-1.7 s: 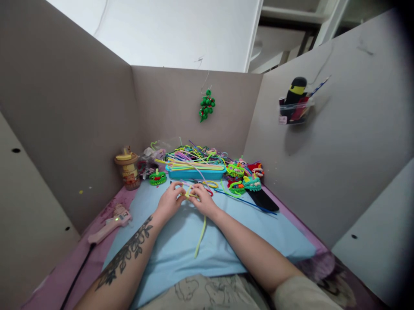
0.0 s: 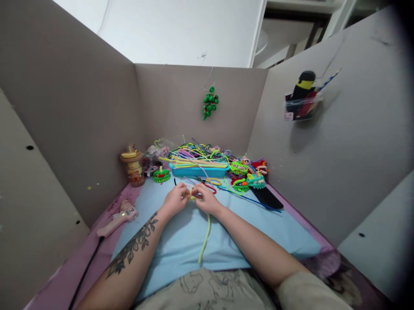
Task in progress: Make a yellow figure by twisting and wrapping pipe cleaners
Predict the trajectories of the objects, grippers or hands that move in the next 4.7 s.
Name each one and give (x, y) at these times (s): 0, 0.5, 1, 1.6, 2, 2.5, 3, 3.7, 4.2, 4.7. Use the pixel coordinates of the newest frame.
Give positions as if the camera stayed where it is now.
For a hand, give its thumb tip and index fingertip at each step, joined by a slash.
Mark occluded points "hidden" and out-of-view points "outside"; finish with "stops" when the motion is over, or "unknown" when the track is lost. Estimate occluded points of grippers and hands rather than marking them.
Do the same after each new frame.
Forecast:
yellow and lilac pipe cleaner figure: (192, 196) (192, 193) (193, 191) (194, 193) (190, 192) (193, 193) (193, 188) (196, 185) stops
left hand: (188, 195)/(190, 198) (188, 193)/(190, 195) (190, 195)/(195, 192) (189, 195)/(190, 194) (185, 191)/(187, 190) (189, 193)/(190, 193) (191, 192)/(190, 192) (184, 194)/(188, 193) (186, 194)/(192, 190) (187, 195)/(193, 188)
right hand: (197, 200)/(192, 196) (196, 196)/(193, 196) (198, 193)/(196, 194) (199, 193)/(197, 195) (193, 199)/(194, 202) (195, 193)/(195, 189) (196, 192)/(196, 193) stops

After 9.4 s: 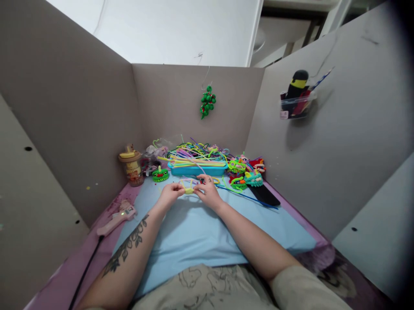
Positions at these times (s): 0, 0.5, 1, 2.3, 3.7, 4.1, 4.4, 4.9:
yellow and lilac pipe cleaner figure: (189, 189) (190, 188) (193, 180) (182, 187) (186, 188) (187, 189) (187, 191) (186, 187)
left hand: (185, 191)/(183, 193) (188, 190)/(189, 191) (188, 191)/(189, 183) (176, 188)/(176, 189) (181, 191)/(182, 192) stops
right hand: (194, 190)/(193, 190) (192, 191)/(191, 193) (198, 185)/(197, 186) (191, 195)/(188, 197) (190, 196)/(181, 196) (189, 194)/(181, 194) (188, 189)/(186, 190) (198, 185)/(192, 183)

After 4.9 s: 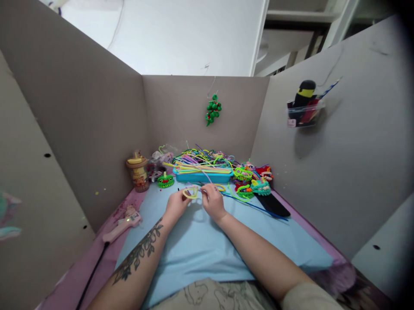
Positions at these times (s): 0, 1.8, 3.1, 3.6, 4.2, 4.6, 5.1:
yellow and lilac pipe cleaner figure: (191, 194) (199, 192) (197, 193) (196, 193) (202, 192) (196, 195) (192, 191)
right hand: (204, 192)/(199, 190) (201, 196)/(200, 195) (199, 197)/(200, 195) (200, 197)/(200, 195) (202, 196)/(201, 195) (200, 199)/(198, 200) (202, 196)/(198, 192)

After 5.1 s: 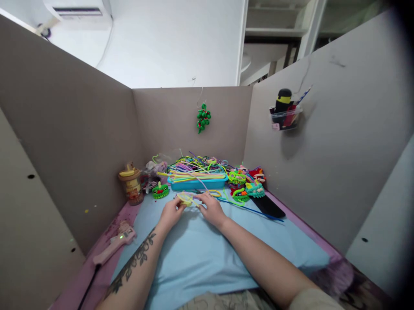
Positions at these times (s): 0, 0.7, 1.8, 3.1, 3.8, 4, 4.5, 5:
right hand: (198, 205)/(194, 200) (198, 202)/(195, 199) (195, 206)/(193, 205) (197, 209)/(192, 203) (194, 205)/(193, 207) stops

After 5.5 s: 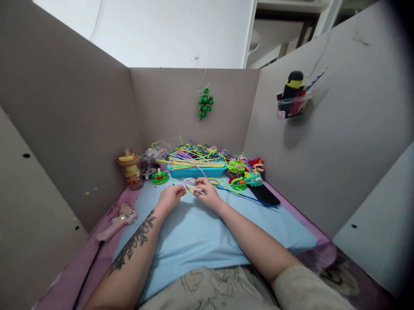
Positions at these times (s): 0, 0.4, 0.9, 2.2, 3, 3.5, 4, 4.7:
left hand: (185, 193)/(186, 194) (190, 193)/(188, 199) (190, 193)/(189, 195) (189, 192)/(189, 193) (189, 192)/(190, 192) (175, 182)/(175, 181) (185, 196)/(190, 194) (182, 190)/(186, 188)
right hand: (195, 192)/(194, 193) (195, 192)/(194, 187) (195, 192)/(194, 193) (197, 190)/(196, 191) (195, 190)/(197, 193) (196, 191)/(195, 193) (202, 187)/(203, 188) (194, 194)/(192, 193)

